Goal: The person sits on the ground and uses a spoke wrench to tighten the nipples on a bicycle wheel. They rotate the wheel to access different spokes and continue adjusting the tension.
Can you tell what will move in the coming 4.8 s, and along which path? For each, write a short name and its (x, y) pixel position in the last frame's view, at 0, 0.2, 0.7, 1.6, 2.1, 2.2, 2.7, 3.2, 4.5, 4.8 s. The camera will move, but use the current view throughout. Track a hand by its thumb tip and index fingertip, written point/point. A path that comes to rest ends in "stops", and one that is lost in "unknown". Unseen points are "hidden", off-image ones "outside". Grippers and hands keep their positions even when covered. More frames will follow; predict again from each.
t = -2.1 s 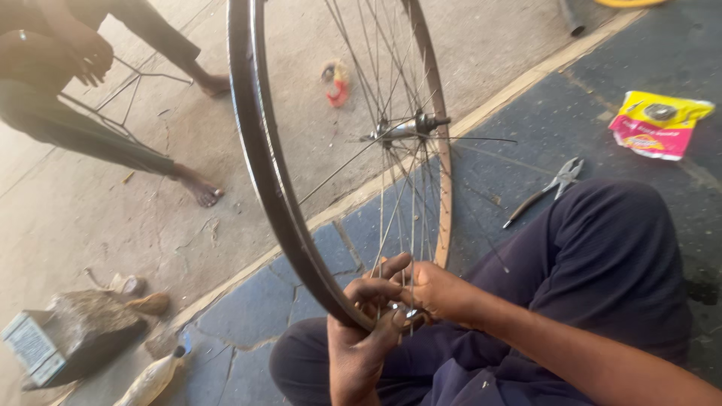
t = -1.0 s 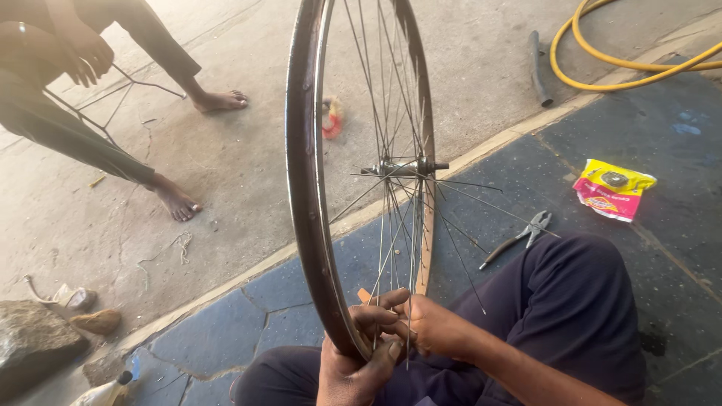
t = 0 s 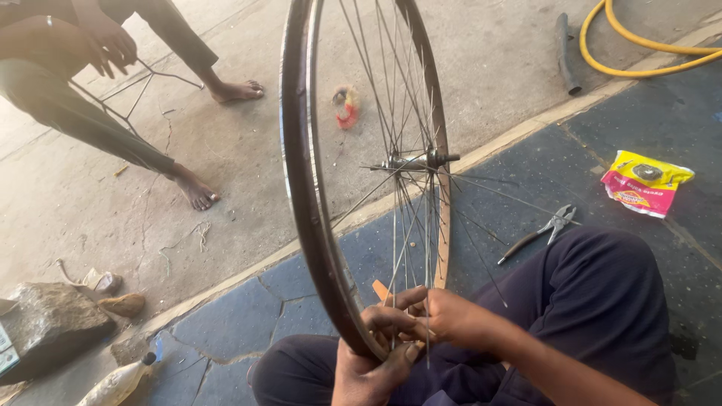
metal spoked bicycle wheel: (393, 164) (396, 160) (410, 159) (402, 162) (416, 168) (413, 168) (419, 169) (395, 175) (369, 168) (375, 167)
left hand: (417, 346)/(414, 325) (422, 340)/(419, 317) (425, 345)/(423, 315) (421, 352)/(417, 311) (422, 350)/(425, 330) (414, 347)/(418, 321) (425, 347)/(423, 312) (423, 343)/(419, 323) (396, 334)/(393, 299) (396, 329)/(392, 298)
right hand: (405, 335)/(395, 323) (399, 329)/(387, 323) (414, 304)/(404, 320) (417, 324)/(410, 328) (406, 327)/(407, 320) (417, 307)/(413, 308) (439, 321)/(424, 307) (431, 303)/(425, 295) (407, 304)/(383, 296) (385, 319)/(380, 315)

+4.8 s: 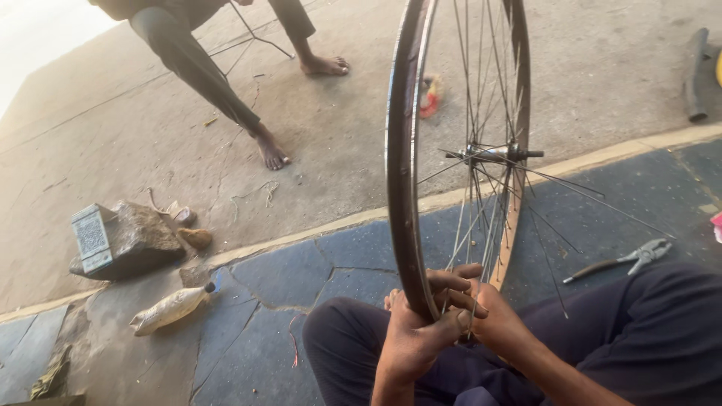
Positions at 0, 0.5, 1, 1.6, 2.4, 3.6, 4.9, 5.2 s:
metal spoked bicycle wheel: (476, 153) (474, 151) (474, 149) (474, 147) (470, 149) (474, 114) (433, 181) (436, 182)
round metal spoke wrench: (465, 324) (465, 329) hidden hidden hidden (443, 270) (467, 250) (472, 248)
left hand: (465, 314)/(466, 284) (464, 311)/(467, 283) (472, 316)/(475, 288) (472, 317)/(472, 284) (471, 314)/(463, 287) (434, 231)/(428, 212) (402, 253)/(378, 268) (451, 250)/(429, 227)
right hand: (442, 306)/(435, 303) (471, 308)/(439, 292) (443, 306)/(439, 300) (438, 306)/(433, 295) (453, 311)/(443, 293) (452, 285)/(446, 250) (474, 274)/(475, 250) (467, 245)/(466, 233)

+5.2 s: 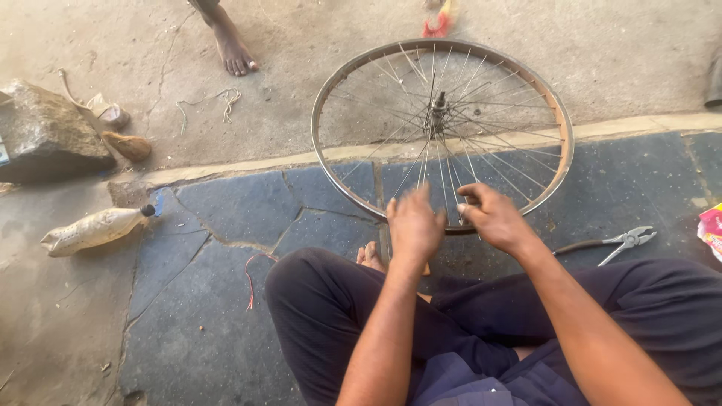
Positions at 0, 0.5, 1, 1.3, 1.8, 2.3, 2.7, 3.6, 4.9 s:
round metal spoke wrench: (465, 211) (470, 220) (475, 228) (474, 229) (469, 227) (463, 228) (467, 227) (463, 236) (459, 248)
left hand: (443, 211)/(423, 182) (459, 253)/(439, 228) (454, 250)/(446, 241) (453, 252)/(446, 242) (450, 248)/(444, 240) (455, 257)/(444, 246) (456, 251)/(441, 243) (455, 257)/(445, 246) (453, 265)/(448, 257)
right hand: (461, 208)/(461, 194) (453, 228)/(452, 222) (478, 234)/(467, 222) (471, 230)/(463, 222) (470, 226)/(460, 225) (461, 232)/(468, 222) (460, 243)/(463, 219) (465, 255)/(467, 225) (467, 269)/(467, 235)

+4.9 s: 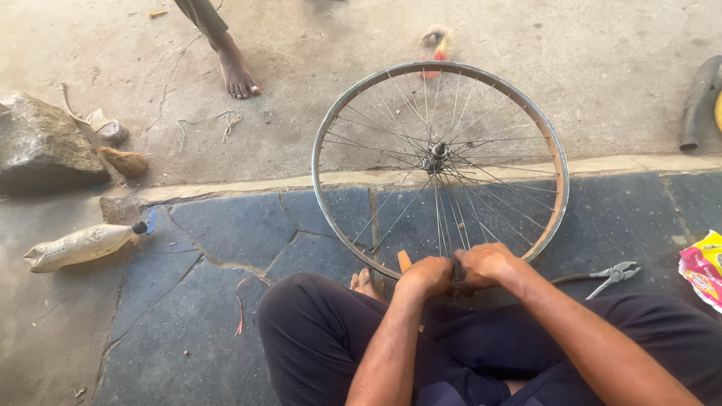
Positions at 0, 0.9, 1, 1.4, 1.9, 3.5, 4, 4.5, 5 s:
metal spoked bicycle wheel: (439, 169) (448, 176) (448, 176) (451, 175) (455, 174) (450, 191) (450, 150) (457, 155) (453, 156)
round metal spoke wrench: (459, 274) (467, 280) (466, 279) (461, 280) (463, 284) hidden (524, 268) hidden hidden
left hand: (452, 291)/(447, 282) (454, 291)/(449, 288) (461, 297)/(448, 289) (451, 293)/(442, 286) (448, 296)/(442, 290) (415, 242)/(403, 222) (485, 259)/(470, 243) (492, 263)/(479, 253) (498, 259)/(491, 244)
right hand: (467, 296)/(467, 261) (467, 298)/(474, 279) (467, 302)/(471, 279) (461, 297)/(470, 280) (459, 299)/(461, 276) (474, 275)/(480, 264) (519, 261)/(521, 260) (505, 253)/(505, 253) (510, 247)/(515, 248)

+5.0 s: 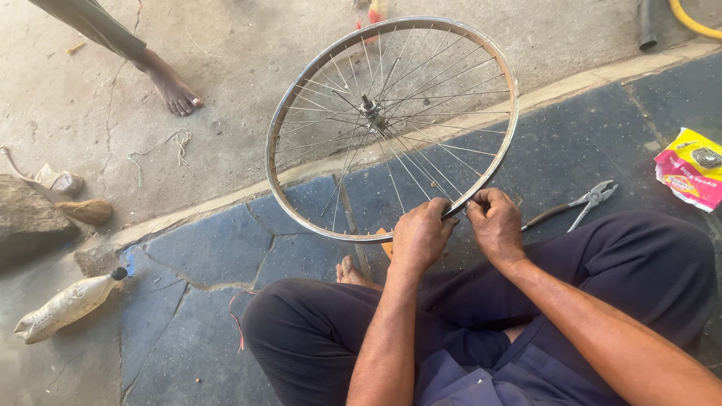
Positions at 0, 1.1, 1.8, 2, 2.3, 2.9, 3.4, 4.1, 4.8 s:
left hand: (455, 221)/(445, 207) (445, 209)/(440, 205) stops
right hand: (467, 204)/(473, 203) (475, 187)/(469, 188) (472, 207)/(482, 181) (460, 231)/(479, 189) (470, 214)/(471, 190) (467, 211)/(478, 186) (461, 220)/(469, 190) (478, 196)/(469, 190) (465, 196)/(460, 199)

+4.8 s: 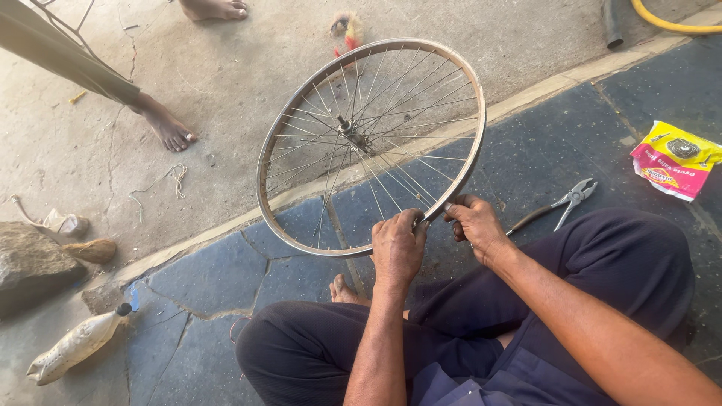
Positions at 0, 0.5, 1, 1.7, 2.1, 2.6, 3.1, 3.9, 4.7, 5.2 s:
round metal spoke wrench: (477, 246) (477, 246) (477, 246) (477, 246) (477, 246) (477, 246) (477, 246) (465, 231) (460, 215) (427, 227)
left hand: (426, 223)/(419, 215) (415, 223)/(388, 214) (404, 214)/(363, 197) (413, 212)/(358, 193) (403, 215)/(360, 195) (383, 217)/(370, 203) (386, 215)/(360, 201) (411, 204)/(411, 207) (418, 210)/(412, 210) (415, 196)/(420, 213)
right hand: (447, 205)/(444, 208) (476, 189)/(472, 190) (472, 188)/(476, 181) (409, 283)/(416, 263) (411, 294)/(409, 267) (414, 298)/(401, 265) (454, 211)/(457, 210) (463, 227)/(462, 222) (463, 200)/(446, 195) (437, 214)/(432, 212)

